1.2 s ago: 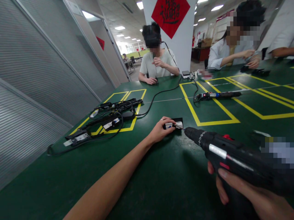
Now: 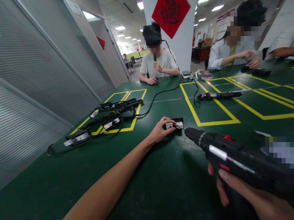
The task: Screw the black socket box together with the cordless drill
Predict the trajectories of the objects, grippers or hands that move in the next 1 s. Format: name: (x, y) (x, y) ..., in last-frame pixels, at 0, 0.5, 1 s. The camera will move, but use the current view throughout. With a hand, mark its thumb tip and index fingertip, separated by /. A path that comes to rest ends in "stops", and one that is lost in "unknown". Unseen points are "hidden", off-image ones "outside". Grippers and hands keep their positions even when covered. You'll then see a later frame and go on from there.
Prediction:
right hand: (215, 169)/(209, 178) (222, 168)/(214, 177) (222, 169)/(214, 177)

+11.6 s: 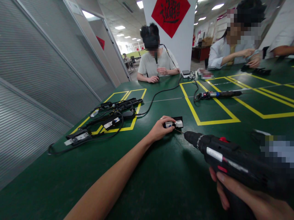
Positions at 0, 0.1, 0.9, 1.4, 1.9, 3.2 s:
black cordless drill: (238, 166) (238, 165) (243, 169) (247, 172) (205, 148) (196, 155)

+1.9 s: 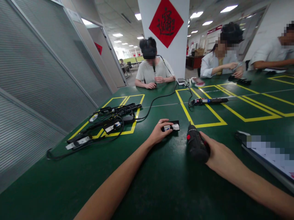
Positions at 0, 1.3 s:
black cordless drill: (198, 146) (191, 152)
right hand: (201, 153)/(196, 132) (175, 125)/(173, 120)

